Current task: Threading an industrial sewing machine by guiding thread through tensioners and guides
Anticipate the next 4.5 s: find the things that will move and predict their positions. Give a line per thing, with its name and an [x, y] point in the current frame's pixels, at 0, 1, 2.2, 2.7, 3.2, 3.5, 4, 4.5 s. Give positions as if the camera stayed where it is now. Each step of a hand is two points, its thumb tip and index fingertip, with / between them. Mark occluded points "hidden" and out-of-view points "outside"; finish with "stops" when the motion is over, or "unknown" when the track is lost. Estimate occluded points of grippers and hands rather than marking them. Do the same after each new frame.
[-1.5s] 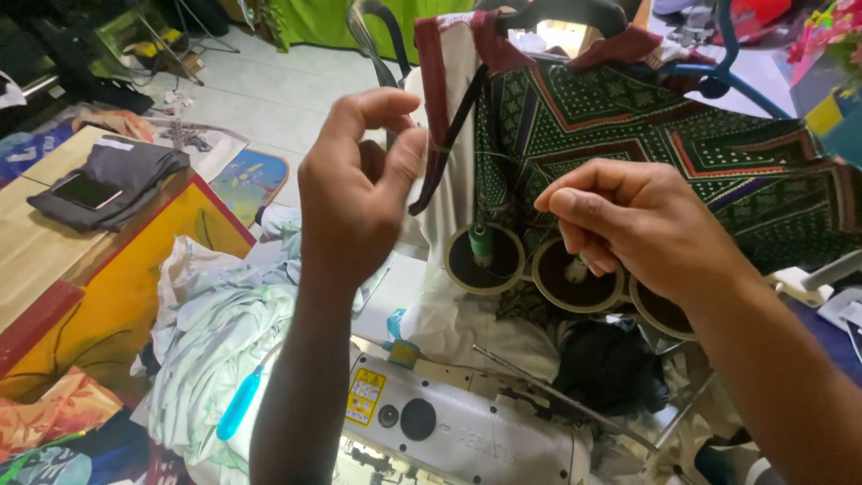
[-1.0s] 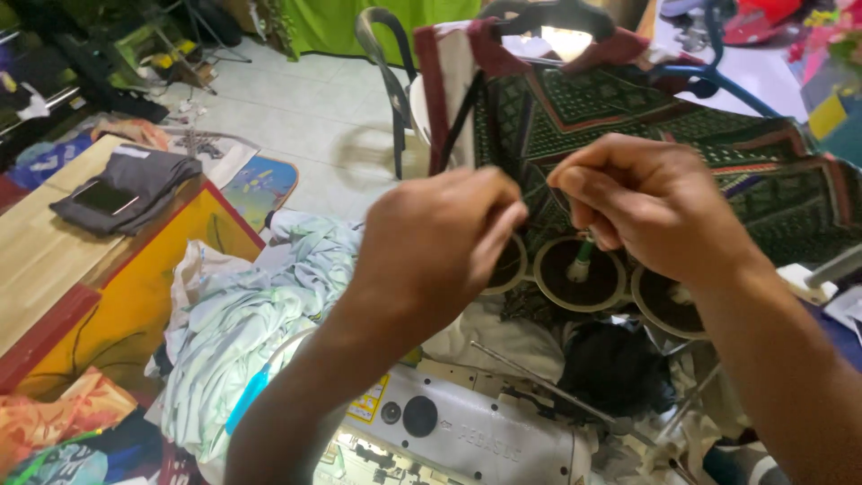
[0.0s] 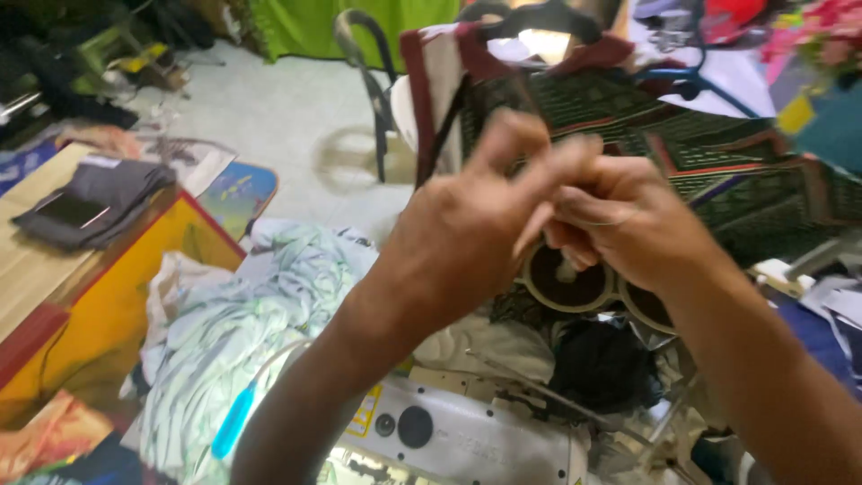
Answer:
thin green sewing thread: [558, 202] [531, 197] [566, 180] [556, 193] [570, 168] [558, 166] [550, 189] [514, 146]
left hand: [554, 195]/[564, 159] [528, 195]/[528, 149] [571, 182]/[553, 208] [573, 163]/[604, 94] [542, 167]/[547, 169] [540, 179]/[550, 144] [531, 195]/[522, 194] [472, 91]/[473, 99]
right hand: [541, 190]/[537, 219] [549, 193]/[535, 204] [570, 207]/[560, 200] [581, 198]/[569, 200] [587, 189]/[572, 190] [583, 186]/[572, 195] [584, 225]/[569, 229] [555, 210]/[559, 220]

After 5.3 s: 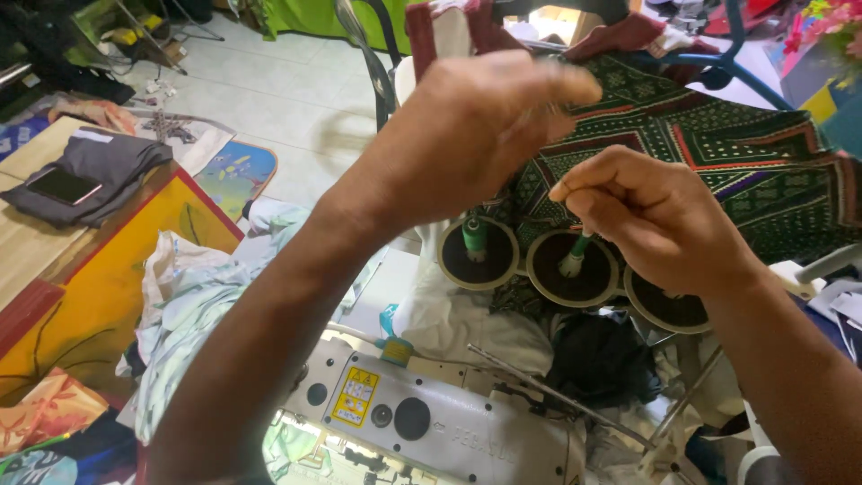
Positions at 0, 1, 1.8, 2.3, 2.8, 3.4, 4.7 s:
thin green sewing thread: [556, 168] [523, 170] [537, 230] [576, 192] [576, 195] [564, 200] [561, 179]
left hand: [573, 123]/[587, 101] [436, 142]/[458, 170] [545, 250]/[527, 263] [579, 170]/[608, 109] [564, 187]/[551, 185] [533, 207]/[535, 206] [611, 82]/[552, 105]
right hand: [578, 197]/[558, 195] [587, 179]/[575, 176] [561, 234]/[544, 221] [604, 205]/[586, 199] [609, 198]/[588, 198] [609, 210]/[587, 205] [564, 222]/[551, 228]

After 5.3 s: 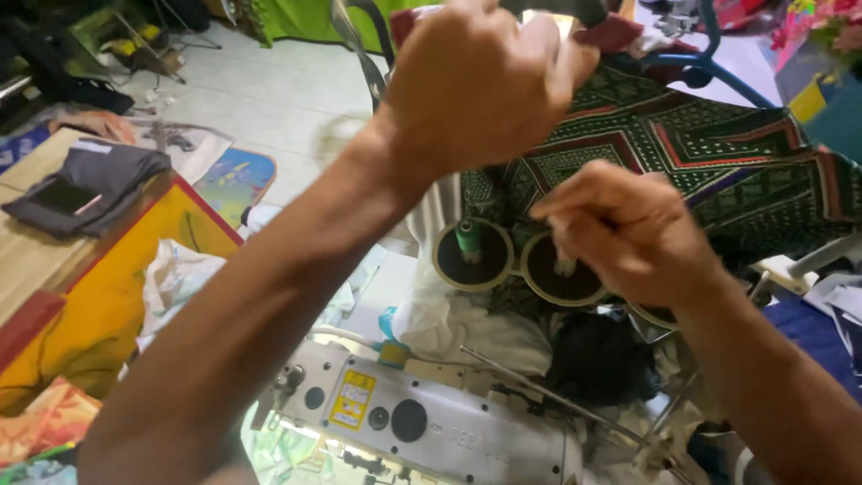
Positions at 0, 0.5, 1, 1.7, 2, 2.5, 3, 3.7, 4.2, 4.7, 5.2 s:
thin green sewing thread: [550, 168] [574, 193] [658, 94] [697, 132] [689, 183] [680, 239] [688, 264] [774, 284] outside [771, 335] [815, 277]
left hand: [594, 45]/[536, 79] [531, 114]/[518, 134] [651, 77]/[621, 62] [669, 65]/[642, 89] unknown
right hand: [559, 214]/[538, 217] [599, 225]/[615, 229] [680, 96]/[678, 104] [758, 145]/[762, 166] [765, 218]/[754, 213] [698, 291]/[724, 284] [742, 282]/[728, 288] [851, 290]/[851, 302] outside outside/[836, 414] outside

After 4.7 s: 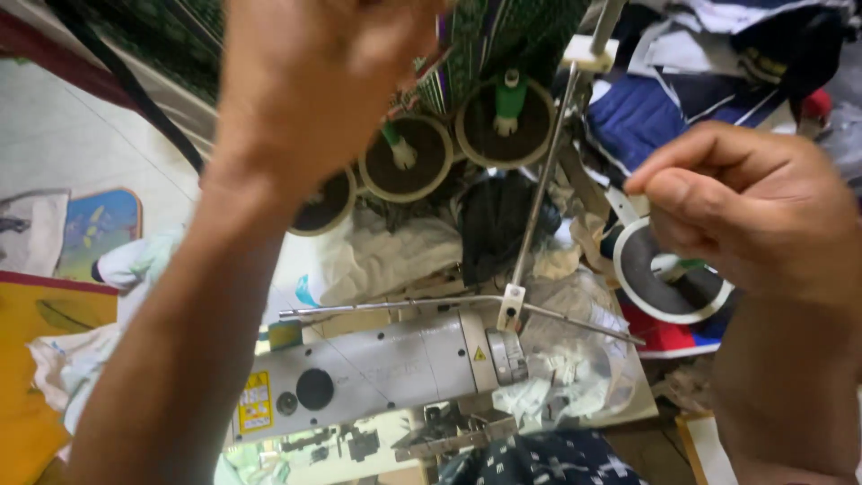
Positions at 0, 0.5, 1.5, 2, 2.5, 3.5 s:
thin green sewing thread: [539, 128] [541, 40] hidden hidden hidden [672, 274]
left hand: outside/[442, 52] outside/[445, 11] unknown
right hand: [652, 181]/[632, 173] [694, 152]/[664, 161] [751, 304]/[731, 296] [475, 452]/[471, 436] [481, 435]/[473, 435] [686, 305]/[681, 261]

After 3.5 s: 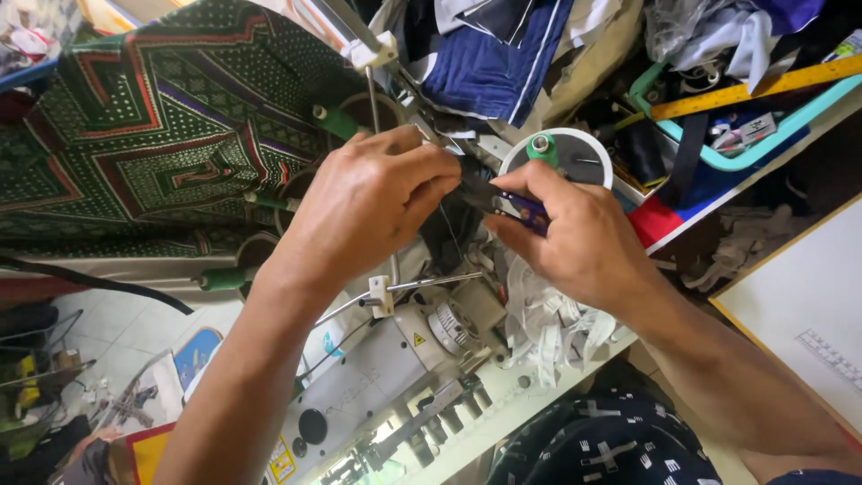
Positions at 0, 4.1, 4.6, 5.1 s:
dark thread snips: [504, 202] [530, 297] [530, 297] hidden

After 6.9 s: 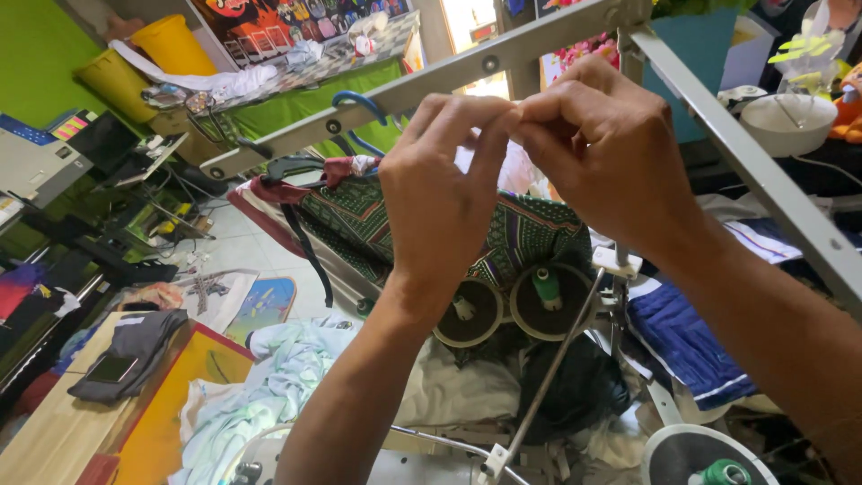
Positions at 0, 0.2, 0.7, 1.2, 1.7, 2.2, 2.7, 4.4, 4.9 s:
thin green sewing thread: [517, 106] [508, 115] [497, 88] hidden hidden hidden hidden hidden [391, 400]
left hand: [513, 115]/[510, 118] [496, 113]/[493, 122] [463, 64]/[468, 54] [457, 65]/[466, 53] [453, 74]/[465, 53] [451, 73]/[463, 52] [451, 74]/[465, 51] [413, 200]/[419, 199] [371, 396]/[376, 401]
right hand: [512, 119]/[519, 115] [513, 125]/[519, 125] [511, 97]/[505, 96] [495, 72]/[496, 106] [495, 69]/[490, 86] [494, 74]/[494, 90] [494, 66]/[492, 78] [542, 157]/[542, 145] unknown

